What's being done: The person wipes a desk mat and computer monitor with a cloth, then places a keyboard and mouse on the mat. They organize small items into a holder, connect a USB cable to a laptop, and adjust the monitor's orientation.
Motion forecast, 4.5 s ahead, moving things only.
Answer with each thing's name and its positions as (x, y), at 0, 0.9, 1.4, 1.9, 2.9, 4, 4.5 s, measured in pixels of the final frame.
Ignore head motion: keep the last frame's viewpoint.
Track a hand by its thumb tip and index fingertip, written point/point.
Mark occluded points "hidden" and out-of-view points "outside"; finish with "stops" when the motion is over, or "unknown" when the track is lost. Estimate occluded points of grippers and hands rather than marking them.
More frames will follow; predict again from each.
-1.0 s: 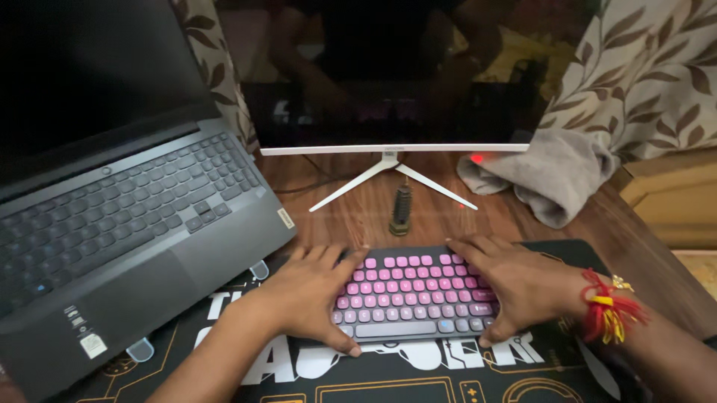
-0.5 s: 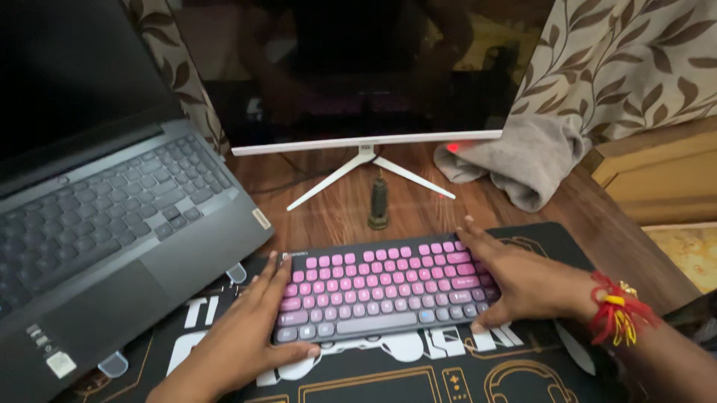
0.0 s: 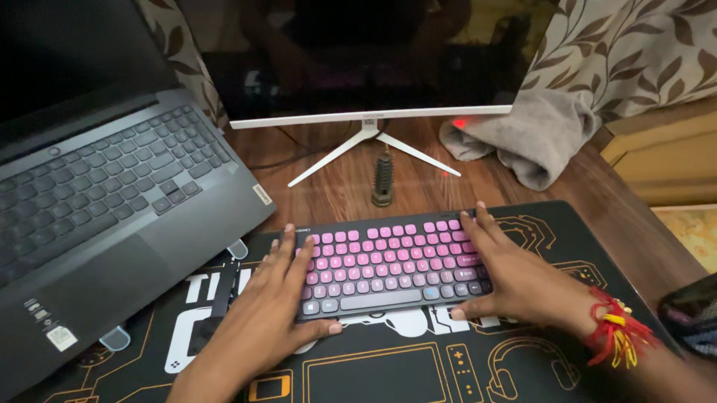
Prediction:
left hand: (338, 332)/(309, 236) (387, 320)/(379, 260) (372, 324)/(342, 249) (352, 325)/(296, 228) (214, 390)/(208, 335) (308, 296)/(282, 261) (296, 285)/(275, 259)
right hand: (454, 319)/(468, 210) (394, 319)/(396, 258) (403, 321)/(413, 252) (435, 310)/(487, 217) (219, 373)/(206, 307) (486, 263)/(499, 231) (472, 271)/(487, 235)

